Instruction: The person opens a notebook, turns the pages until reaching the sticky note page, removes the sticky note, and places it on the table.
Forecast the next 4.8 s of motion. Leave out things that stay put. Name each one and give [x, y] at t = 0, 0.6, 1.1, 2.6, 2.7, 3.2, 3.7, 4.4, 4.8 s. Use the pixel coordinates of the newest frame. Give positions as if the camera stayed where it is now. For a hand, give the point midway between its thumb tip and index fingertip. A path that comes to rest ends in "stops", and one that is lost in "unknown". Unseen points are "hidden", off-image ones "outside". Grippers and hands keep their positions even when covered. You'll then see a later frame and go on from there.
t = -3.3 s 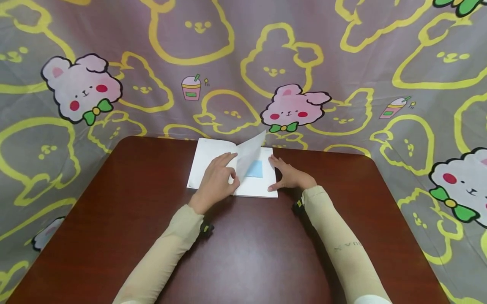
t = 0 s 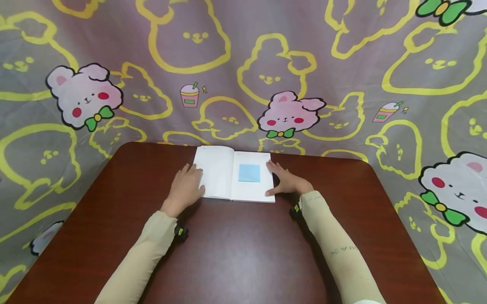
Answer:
left hand: [201, 178] [230, 169] [227, 174] [226, 174] unknown

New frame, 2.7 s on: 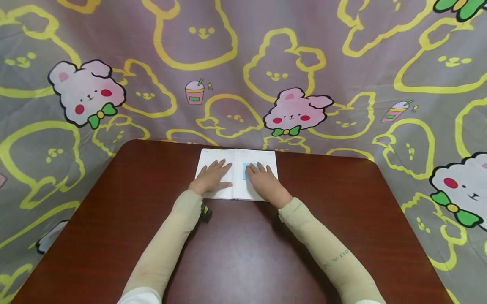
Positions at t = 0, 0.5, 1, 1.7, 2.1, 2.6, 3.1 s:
blue sticky note: [249, 171] [249, 171] [254, 168] [250, 168] [254, 167] [276, 158] [289, 159]
right hand: [250, 173] [249, 171] [250, 174] [250, 170] [254, 166] [279, 156] [292, 159]

